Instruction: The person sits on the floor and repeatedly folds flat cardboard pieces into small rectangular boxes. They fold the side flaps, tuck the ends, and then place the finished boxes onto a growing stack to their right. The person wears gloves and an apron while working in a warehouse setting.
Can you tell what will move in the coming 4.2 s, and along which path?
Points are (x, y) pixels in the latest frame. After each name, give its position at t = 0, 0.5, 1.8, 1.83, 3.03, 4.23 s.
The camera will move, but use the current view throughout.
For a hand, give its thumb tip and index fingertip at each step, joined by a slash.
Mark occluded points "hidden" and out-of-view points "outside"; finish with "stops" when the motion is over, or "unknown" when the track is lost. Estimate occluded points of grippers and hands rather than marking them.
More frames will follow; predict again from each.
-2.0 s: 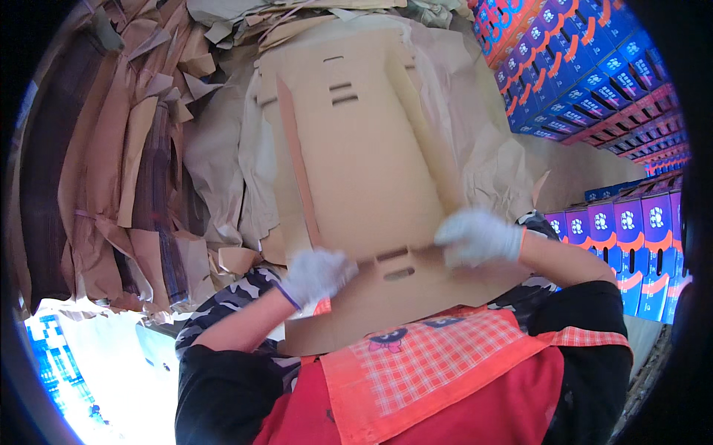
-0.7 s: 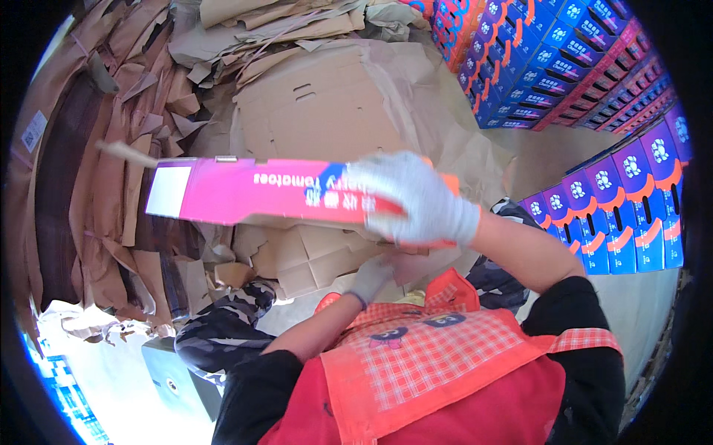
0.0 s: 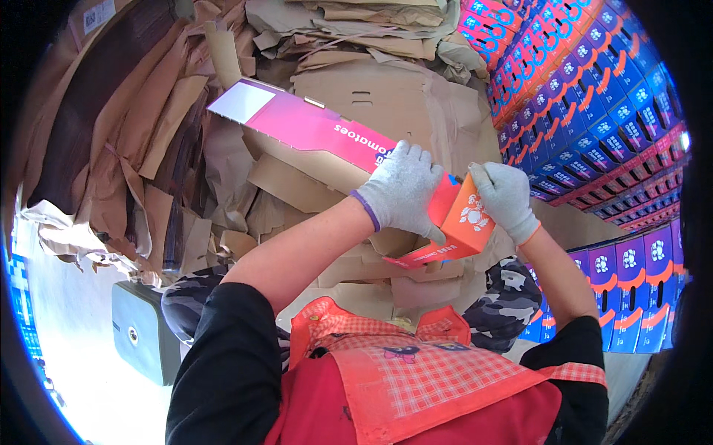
cherry tomato cardboard box: (340, 167) (338, 177) (424, 176) (423, 174) (396, 167) (384, 230)
left hand: (434, 239)/(421, 179) (418, 193)/(403, 131) (427, 280)/(463, 250) (426, 277)/(462, 248) (437, 285)/(415, 226) (328, 327)/(346, 299)
right hand: (470, 174)/(477, 177) (404, 193)/(406, 169) (471, 217)/(470, 204) (477, 218)/(477, 202) (394, 157)/(398, 152) (440, 318)/(429, 298)

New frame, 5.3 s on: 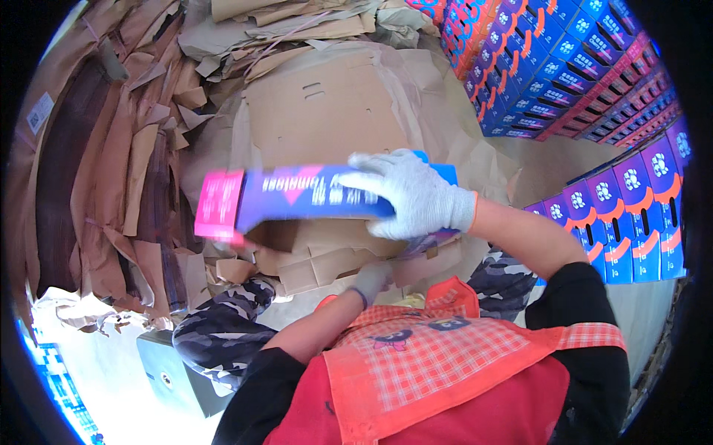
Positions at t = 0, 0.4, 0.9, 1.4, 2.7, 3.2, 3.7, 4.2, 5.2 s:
cherry tomato cardboard box: (329, 202) (315, 210) (318, 216) (323, 234) (398, 154) (347, 161) (311, 193) hidden hidden
left hand: (395, 266)/(393, 258) (406, 228)/(369, 167) (405, 233)/(376, 179) (395, 207)/(351, 155) (462, 250)/(405, 187) (382, 267)/(349, 224) (361, 324)/(355, 290) (662, 188)/(677, 172) (462, 228)/(477, 210)
right hand: (376, 201)/(352, 159) (410, 149)/(413, 129) (379, 145)/(391, 146) (356, 167)/(353, 153) (420, 205)/(429, 195) (335, 200)/(342, 194) (345, 265)/(335, 233) unknown

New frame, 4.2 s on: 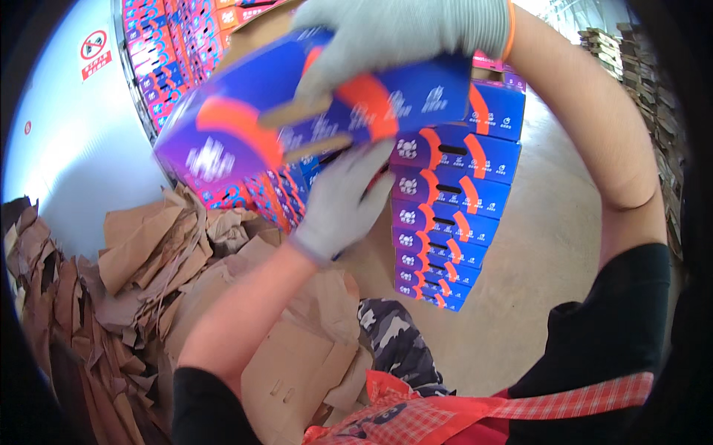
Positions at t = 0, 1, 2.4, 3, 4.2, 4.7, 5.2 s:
cherry tomato cardboard box: (312, 100) (430, 57) hidden hidden hidden hidden hidden
cherry tomato cardboard box: (292, 373) (292, 373) (292, 373) (214, 377) (197, 366) (185, 370) (194, 379)
left hand: (382, 193)/(383, 160) (341, 345)/(340, 327) (239, 418)/(231, 406) (284, 440)/outside (303, 382)/(310, 374) (264, 364)/(223, 342) (261, 366)/(228, 345)
right hand: (315, 127)/(328, 78) (389, 200)/(378, 188) (303, 327)/(288, 323) (324, 386)/(306, 389) (258, 368)/(222, 346) (230, 329)/(223, 307) (225, 326)/(234, 320)

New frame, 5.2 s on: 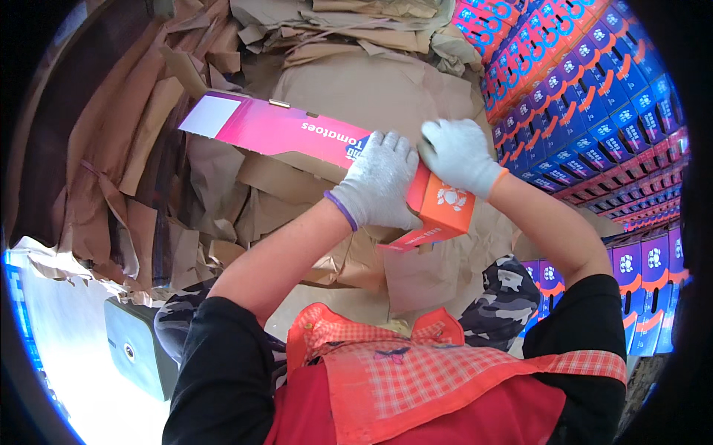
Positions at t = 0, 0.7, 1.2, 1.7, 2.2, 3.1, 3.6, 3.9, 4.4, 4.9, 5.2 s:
cherry tomato cardboard box: (329, 161) (361, 148) (420, 152) (410, 151) (407, 159) (375, 208) (378, 214) (362, 250) (359, 205) (397, 172) (335, 210)
left hand: (411, 221)/(401, 162) (324, 318)/(311, 241) (436, 269)/(455, 217) (453, 273)/(424, 197) (442, 278)/(422, 219) (287, 210)/(308, 194) (333, 242)/(310, 237) (300, 369)/(322, 343) (301, 256)/(284, 230) (328, 245)/(335, 240) (390, 280)/(388, 274)
right hand: (420, 142)/(433, 147) (447, 151)/(442, 137) (481, 187)/(481, 173) (417, 213)/(421, 206) (372, 223)/(361, 214) (434, 236)/(428, 232) (433, 233)/(443, 221) (438, 348)/(414, 330) (414, 249)/(422, 207) (461, 199)/(458, 165) (400, 221)/(387, 173)

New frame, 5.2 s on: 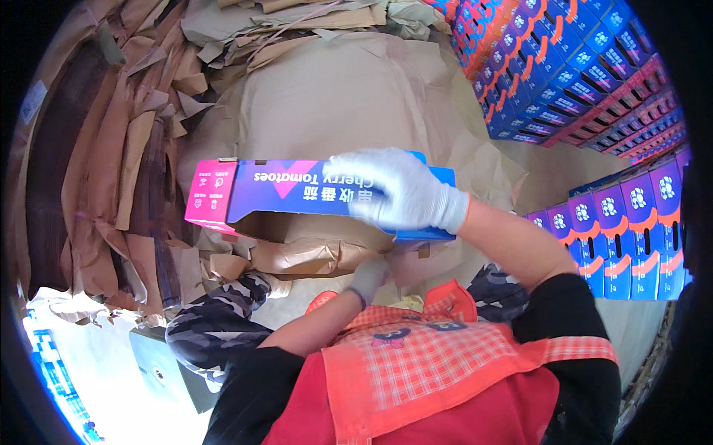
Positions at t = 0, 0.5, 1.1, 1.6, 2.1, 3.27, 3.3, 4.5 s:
cherry tomato cardboard box: (317, 200) (319, 190) (318, 196) (332, 174) (401, 142) (296, 191) (296, 192) hidden
left hand: (390, 259)/(389, 253) (407, 224)/(378, 160) (363, 167)/(331, 118) (335, 322)/(282, 253) (459, 249)/(416, 181) (329, 308)/(309, 275) (342, 317)/(328, 281) unknown
right hand: (367, 197)/(341, 152) (420, 140)/(427, 133) (359, 173)/(360, 145) (411, 183)/(406, 185) (436, 210)/(445, 183) (331, 270)/(318, 238) (330, 267)/(319, 235) unknown

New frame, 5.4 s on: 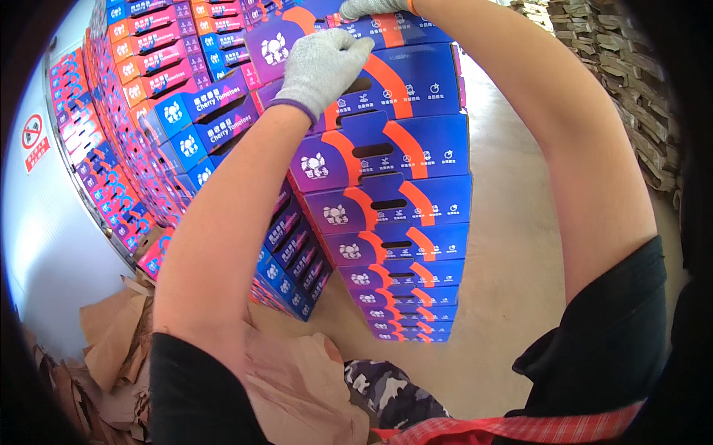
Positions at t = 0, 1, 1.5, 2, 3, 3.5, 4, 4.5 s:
cherry tomato cardboard box: (351, 39) (290, 21) hidden hidden hidden hidden hidden hidden
stack of blue and purple boxes: (388, 211) (388, 211) (372, 207) (381, 207) (413, 259) stops
large brown wrapping paper: (295, 389) (295, 389) (295, 389) (295, 389) (266, 410) outside outside outside
left hand: (373, 44)/(355, 56) (312, 382)/(308, 368) (331, 261)/(319, 257) (301, 238)/(315, 246) outside outside outside outside
right hand: (341, 15)/outside (430, 271)/(424, 271) (444, 265)/(429, 274) (410, 319)/(407, 319) (320, 350)/(325, 347) (290, 360)/(289, 361) outside outside

